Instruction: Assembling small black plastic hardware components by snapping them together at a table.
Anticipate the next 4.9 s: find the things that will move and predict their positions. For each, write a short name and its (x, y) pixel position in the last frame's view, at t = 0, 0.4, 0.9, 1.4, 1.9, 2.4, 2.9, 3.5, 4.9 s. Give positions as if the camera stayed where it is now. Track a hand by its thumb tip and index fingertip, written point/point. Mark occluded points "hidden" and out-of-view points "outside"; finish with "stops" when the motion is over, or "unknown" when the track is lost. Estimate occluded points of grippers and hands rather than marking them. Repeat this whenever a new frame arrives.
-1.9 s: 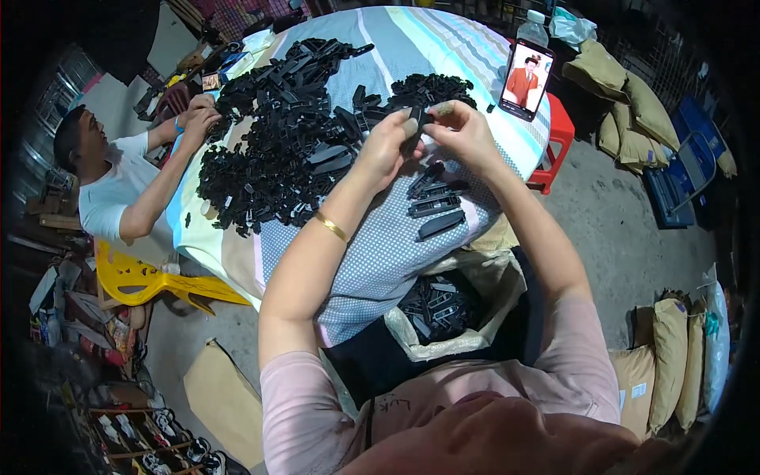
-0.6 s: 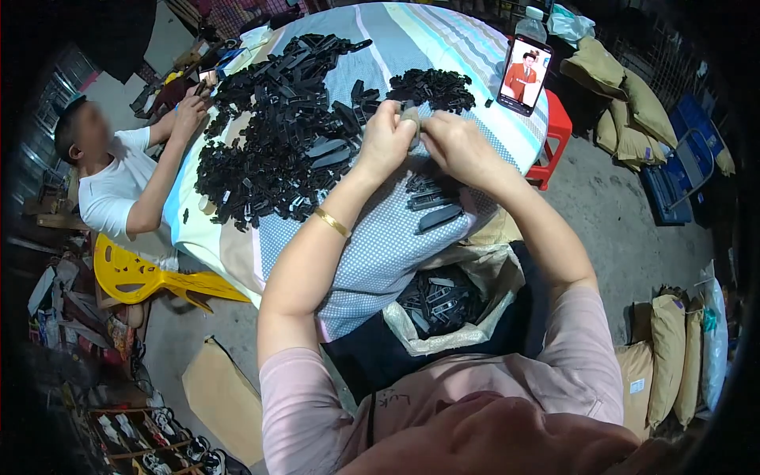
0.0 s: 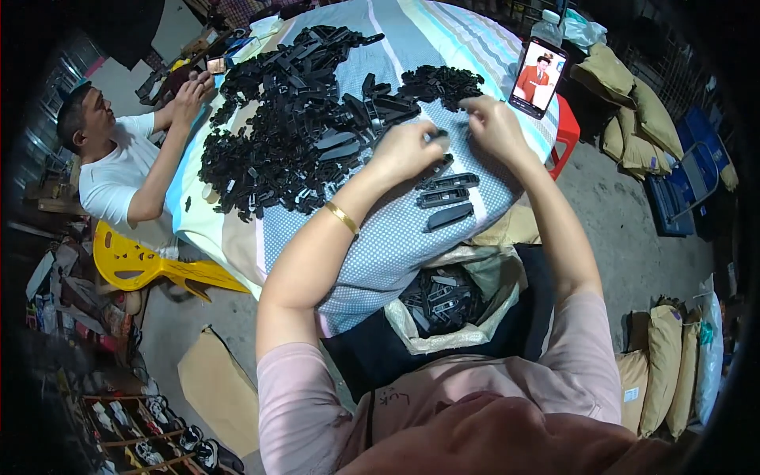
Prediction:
long black plastic housing: (436, 139) (446, 171) (446, 171) (446, 171) (446, 171) hidden hidden hidden hidden
long black plastic housing: hidden hidden (414, 113) (432, 119) (426, 118) (423, 125) (440, 167) (432, 169) (432, 169)
left hand: (443, 146)/(431, 136) (402, 135)/(385, 128) (411, 102)/(420, 106) (424, 107)/(433, 108) (425, 108)/(425, 109) (419, 112)/(406, 109) (448, 155)/(436, 156) (400, 116)/(399, 106) (411, 108)/(399, 109)
right hand: (469, 118)/(461, 106) (472, 114)/(472, 105) (451, 116)/(442, 105) (441, 110)/(435, 102) (443, 128)/(439, 113) (428, 144)/(434, 138) (456, 109)/(457, 103) (430, 120)/(438, 112) (422, 129)/(425, 123)

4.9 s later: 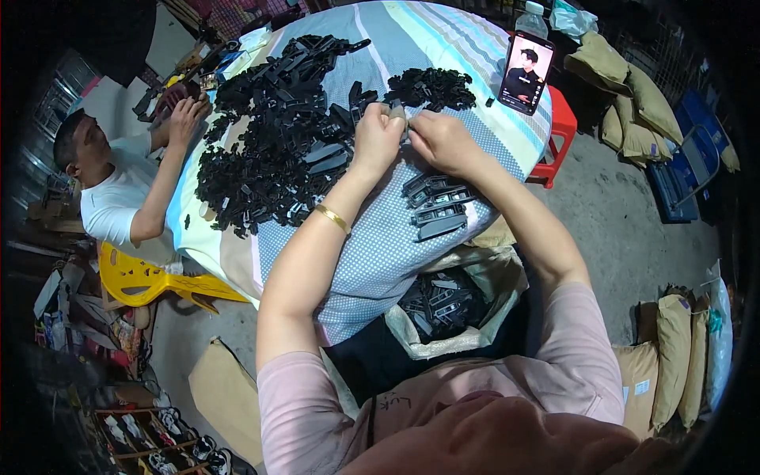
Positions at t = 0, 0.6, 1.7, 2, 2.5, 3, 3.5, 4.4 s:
long black plastic housing: (403, 128) (451, 193) stops
long black plastic housing: hidden hidden (377, 105) (379, 111) (385, 113) (383, 116) (431, 161) (415, 166)
left hand: (399, 113)/(388, 115) (414, 138)/(404, 138) (363, 90)/(384, 93) (371, 101)/(386, 99) (378, 102)/(382, 108) (375, 106)/(368, 103) (448, 173)/(424, 161) (388, 125)/(391, 111)
right hand: (412, 135)/(414, 128) (435, 118)/(423, 109) (390, 111)/(386, 99) (393, 109)/(392, 96) (396, 116)/(397, 103) (390, 131)/(400, 126) (429, 109)/(418, 97) (412, 103)/(411, 90)

